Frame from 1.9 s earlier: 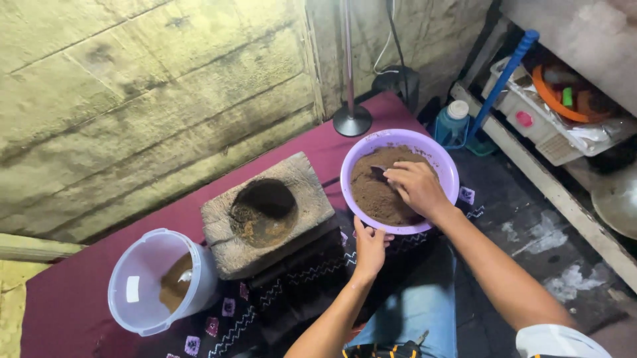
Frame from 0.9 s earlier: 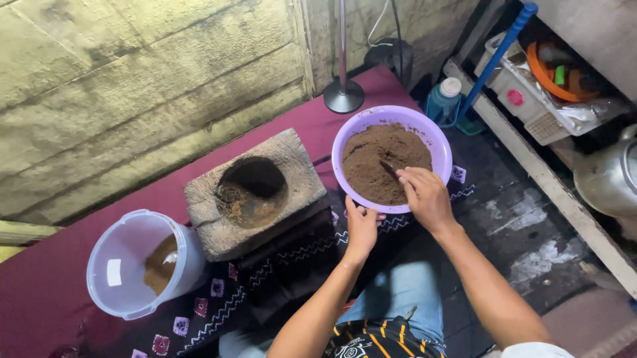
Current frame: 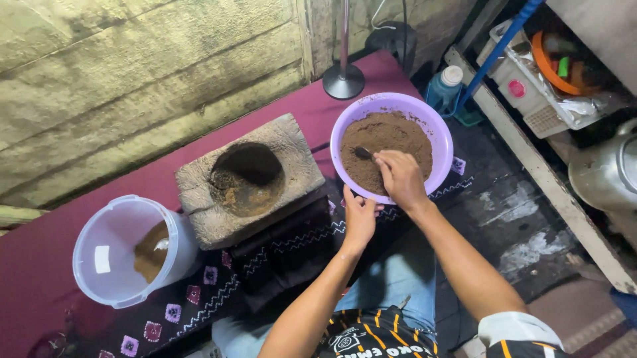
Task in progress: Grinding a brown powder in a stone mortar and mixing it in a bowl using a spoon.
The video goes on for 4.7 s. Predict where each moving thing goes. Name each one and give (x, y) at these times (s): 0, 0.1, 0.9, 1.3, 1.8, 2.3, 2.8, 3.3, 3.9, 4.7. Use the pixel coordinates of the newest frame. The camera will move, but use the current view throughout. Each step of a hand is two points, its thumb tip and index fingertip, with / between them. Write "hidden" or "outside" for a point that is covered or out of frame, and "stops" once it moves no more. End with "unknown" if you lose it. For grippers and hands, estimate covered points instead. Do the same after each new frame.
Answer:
metal spoon: (374, 158) (371, 155) (402, 176) (408, 191) (369, 176) (386, 161) (404, 137) (411, 163) (426, 165) (405, 160)
right hand: (379, 160)/(375, 156) (378, 158)/(374, 155) (408, 181)/(404, 174) (422, 199)/(416, 198) (374, 186)/(370, 185) (395, 163)/(391, 159) (410, 138)/(403, 136) (413, 170)/(410, 165) (432, 163)/(429, 163) (409, 171)/(405, 163)

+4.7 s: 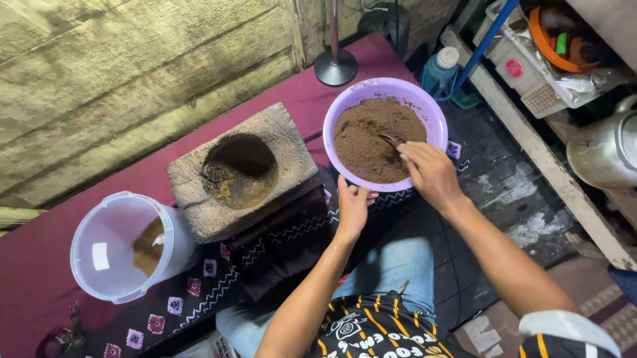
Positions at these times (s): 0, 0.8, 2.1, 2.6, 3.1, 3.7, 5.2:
metal spoon: (397, 146) (389, 154) (401, 132) (404, 146) (408, 151) (379, 148) (370, 155)
right hand: (402, 157)/(397, 150) (393, 159)/(391, 157) (406, 137)/(402, 135) (410, 151)/(408, 151) (418, 158)/(413, 155) (388, 148)/(386, 147) (378, 158)/(374, 151)

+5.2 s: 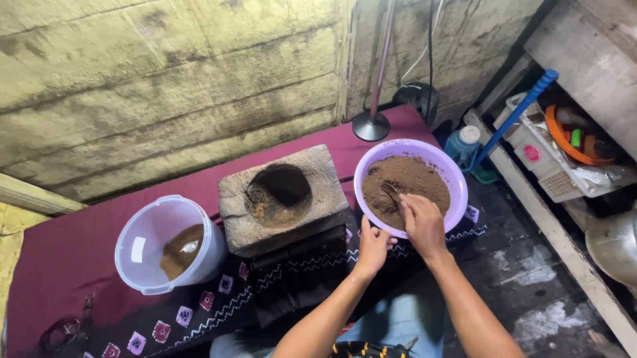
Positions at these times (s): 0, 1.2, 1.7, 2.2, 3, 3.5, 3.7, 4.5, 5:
metal spoon: (398, 198) (378, 176) (384, 205) (430, 198) (445, 206) stops
left hand: (387, 231)/(366, 214) (381, 229)/(362, 212) (381, 231)/(363, 213) (381, 237)/(364, 215) (273, 305)/(283, 254) (301, 324)/(302, 293) (300, 311)/(325, 284) (257, 318)/(263, 310) (235, 296)/(242, 292)
right hand: (404, 204)/(400, 197) (388, 181)/(383, 184) (395, 211)/(391, 207) (438, 196)/(442, 196) (293, 302)/(278, 268) (365, 263)/(328, 260) (309, 315)/(295, 288) (359, 259)/(353, 261) (354, 250)/(355, 252)

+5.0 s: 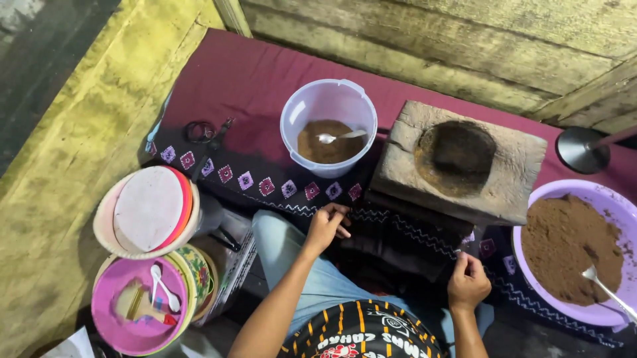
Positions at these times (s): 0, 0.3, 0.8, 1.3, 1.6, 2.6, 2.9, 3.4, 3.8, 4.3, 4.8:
metal spoon: (611, 295) (611, 295) (611, 295) (611, 295) (611, 295) (609, 277) (596, 281) (618, 245) (580, 276) (603, 263) (608, 274)
left hand: (343, 211)/(349, 212) (344, 208)/(349, 210) (404, 230)/(415, 210) (560, 357)/(589, 305) (538, 294)/(550, 276) (573, 288)/(573, 240) (568, 284)/(567, 238) (566, 278)/(563, 233) stops
right hand: (465, 254)/(462, 255) (464, 254)/(462, 253) (449, 265)/(460, 241) (550, 322)/(554, 283) outside (597, 281)/(603, 270) (589, 292)/(594, 281) (617, 251)/(618, 246) (593, 283)/(592, 276) (603, 271)/(602, 265) (609, 288)/(609, 282)

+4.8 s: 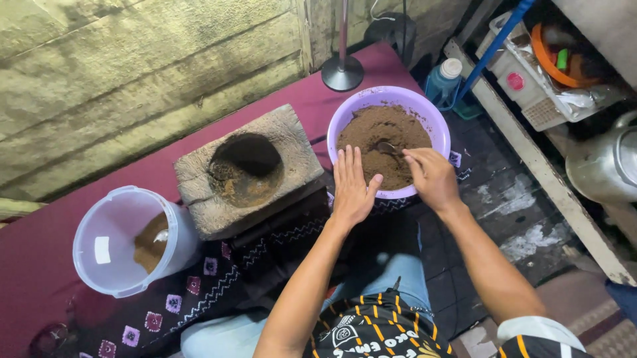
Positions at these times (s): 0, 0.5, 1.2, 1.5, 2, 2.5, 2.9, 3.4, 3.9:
metal spoon: (399, 151) (430, 158) (413, 151) (413, 115) (424, 155) (408, 125) (381, 113) (398, 132) (378, 150)
right hand: (406, 160)/(404, 156) (432, 161)/(430, 159) (411, 158)/(408, 153) (418, 126)/(415, 122) (425, 156)/(421, 154) (408, 137)/(406, 133) (385, 115)/(381, 113) (403, 143)/(398, 140) (383, 152)/(379, 148)

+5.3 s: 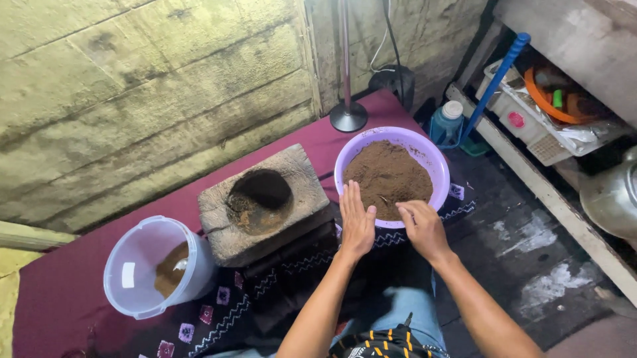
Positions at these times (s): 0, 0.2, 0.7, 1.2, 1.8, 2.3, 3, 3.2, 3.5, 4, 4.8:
metal spoon: (394, 205) (404, 207) (390, 206) (392, 184) (414, 172) (398, 190) (391, 215) (387, 195) (376, 199) (366, 192) (398, 183)
left hand: (373, 208)/(357, 184) (372, 207)/(356, 184) (370, 207)/(355, 183) (366, 205)/(351, 182) (377, 213)/(358, 184) (368, 216)/(348, 184) (361, 216)/(345, 204) (357, 215)/(342, 203) stops
right hand: (403, 208)/(398, 205) (410, 206)/(406, 203) (396, 209)/(394, 206) (396, 185)/(394, 182) (416, 174)/(414, 173) (405, 196)/(401, 194) (402, 218)/(398, 216) (397, 201)/(393, 200) (382, 204)/(379, 202) (376, 202)/(373, 202) (404, 188)/(401, 180)

